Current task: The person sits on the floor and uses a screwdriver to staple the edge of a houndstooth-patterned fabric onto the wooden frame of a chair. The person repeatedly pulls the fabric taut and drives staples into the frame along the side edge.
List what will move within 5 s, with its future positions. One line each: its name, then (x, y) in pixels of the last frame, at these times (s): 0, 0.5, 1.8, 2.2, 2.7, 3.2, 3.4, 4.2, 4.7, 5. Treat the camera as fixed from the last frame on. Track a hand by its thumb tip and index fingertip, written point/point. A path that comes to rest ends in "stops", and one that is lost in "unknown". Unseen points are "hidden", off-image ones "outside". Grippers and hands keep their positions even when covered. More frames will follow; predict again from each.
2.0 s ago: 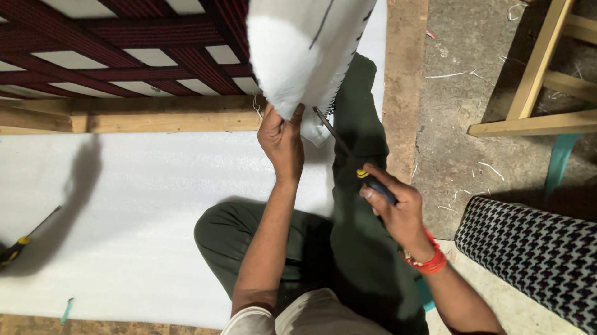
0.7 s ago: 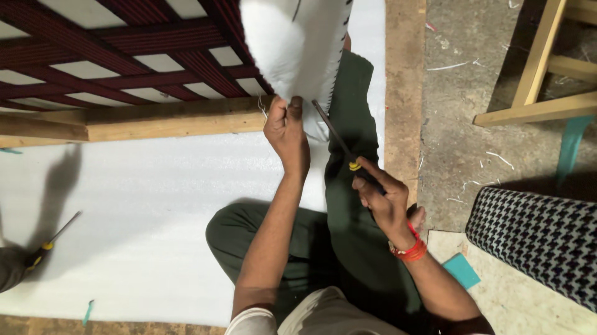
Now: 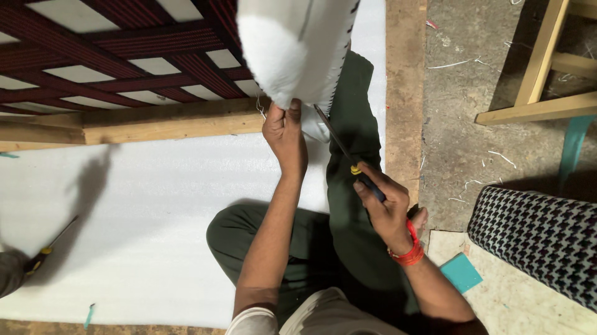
black and yellow screwdriver: (354, 168) (357, 166) (359, 165) (356, 164) (359, 160) (360, 160) (359, 158) (367, 145) (365, 136) (363, 145)
houndstooth fabric with white backing: (295, 49) (304, 46) (295, 53) (283, 49) (277, 51) (274, 52) (271, 53) (264, 58) (269, 60) (272, 62)
left hand: (296, 102)/(299, 94) (296, 103)/(307, 99) (293, 110)/(300, 105) (291, 103)/(294, 128) (292, 106)/(300, 110) (287, 104)/(295, 120) (286, 106)/(294, 126) (328, 117)/(321, 119) (322, 114)/(312, 116) (326, 117)/(320, 118)
right hand: (357, 185)/(362, 163) (362, 183)/(361, 160) (363, 181)/(363, 159) (360, 181)/(362, 159) (370, 174)/(358, 156) (372, 174)/(361, 153) (373, 173)/(362, 153) (376, 159)/(370, 136) (372, 149)/(369, 125) (374, 159)/(365, 137)

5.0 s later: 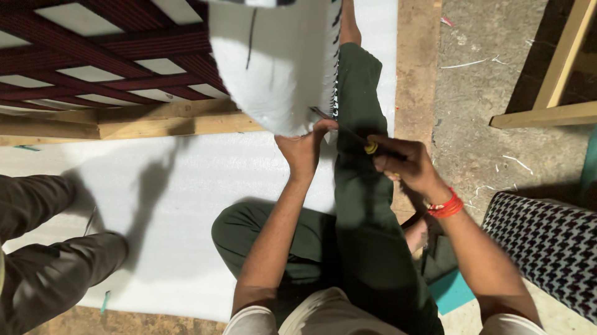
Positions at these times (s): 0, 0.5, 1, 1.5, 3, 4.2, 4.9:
black and yellow screwdriver: (369, 147) (372, 151) (376, 137) (373, 118) (374, 109) (378, 124) (371, 147)
houndstooth fabric with white backing: (277, 61) (278, 62) (280, 61) (284, 58) (284, 62) (292, 61) (304, 50)
left hand: (332, 118)/(325, 120) (335, 121)/(318, 118) (328, 118)/(324, 117) (330, 109)/(316, 109) (329, 111)/(316, 111) (337, 114)/(319, 108) (308, 113)/(307, 105)
right hand: (381, 161)/(372, 138) (381, 166)/(372, 143) (382, 149)/(378, 131) (378, 127)/(379, 114) (374, 114)/(380, 103) (380, 128)/(379, 131) (379, 137)/(370, 157)

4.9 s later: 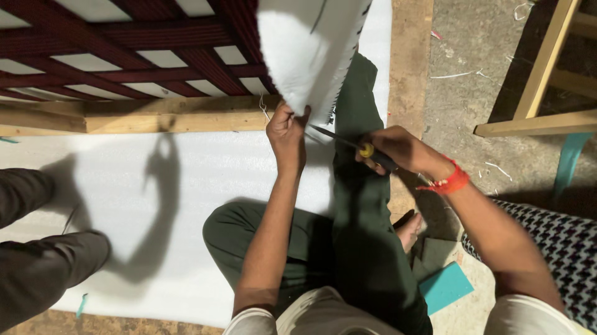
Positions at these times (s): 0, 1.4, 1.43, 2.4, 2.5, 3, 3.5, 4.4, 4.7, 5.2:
black and yellow screwdriver: (365, 149) (377, 173) (377, 165) (356, 184) (364, 117) (358, 169) (376, 120) (367, 183) (379, 154) (377, 139)
houndstooth fabric with white backing: (310, 48) (331, 57) stops
left hand: (305, 114)/(304, 106) (370, 124)/(357, 99) (369, 124)/(358, 99) (364, 124)/(368, 112) (367, 125)/(369, 114) (365, 124)/(369, 114) (368, 126)/(371, 115) (367, 125)/(371, 116) (343, 136)/(353, 135) (334, 101)/(310, 78)
right hand: (373, 140)/(363, 159) (375, 168)/(384, 148) (375, 159)/(384, 140) (365, 167)/(366, 144) (366, 149)/(372, 130) (367, 164)/(375, 148) (373, 146)/(385, 135) (376, 160)/(381, 149) (379, 159)/(393, 152) (380, 156)/(394, 148)

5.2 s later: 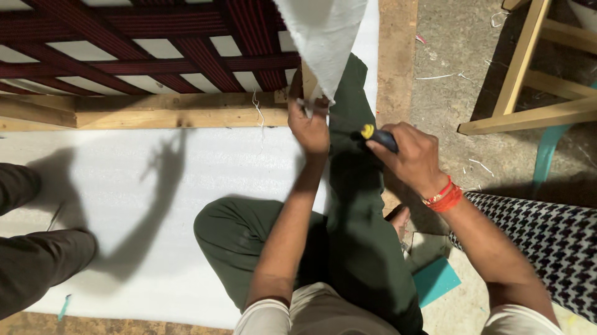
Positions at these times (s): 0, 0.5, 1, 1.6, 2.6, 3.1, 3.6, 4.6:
black and yellow screwdriver: (367, 132) (366, 164) (396, 160) (369, 186) (371, 146) (363, 141) (392, 136) (345, 165)
houndstooth fabric with white backing: (323, 36) (323, 36) (323, 36) (323, 36) (323, 36) (323, 36) (323, 36) (259, 30)
left hand: (325, 97)/(302, 75) (325, 97)/(312, 81) (307, 90)/(301, 75) (327, 87)/(303, 62) (342, 83)/(308, 55) (336, 83)/(306, 54) (333, 89)/(307, 70) (300, 123)/(289, 116)
right hand: (369, 149)/(383, 141) (371, 154)/(383, 141) (390, 170)/(388, 177) (360, 184)/(360, 178) (373, 152)/(385, 137) (368, 137)/(381, 121) (381, 149)/(388, 143) (353, 182)/(353, 164)

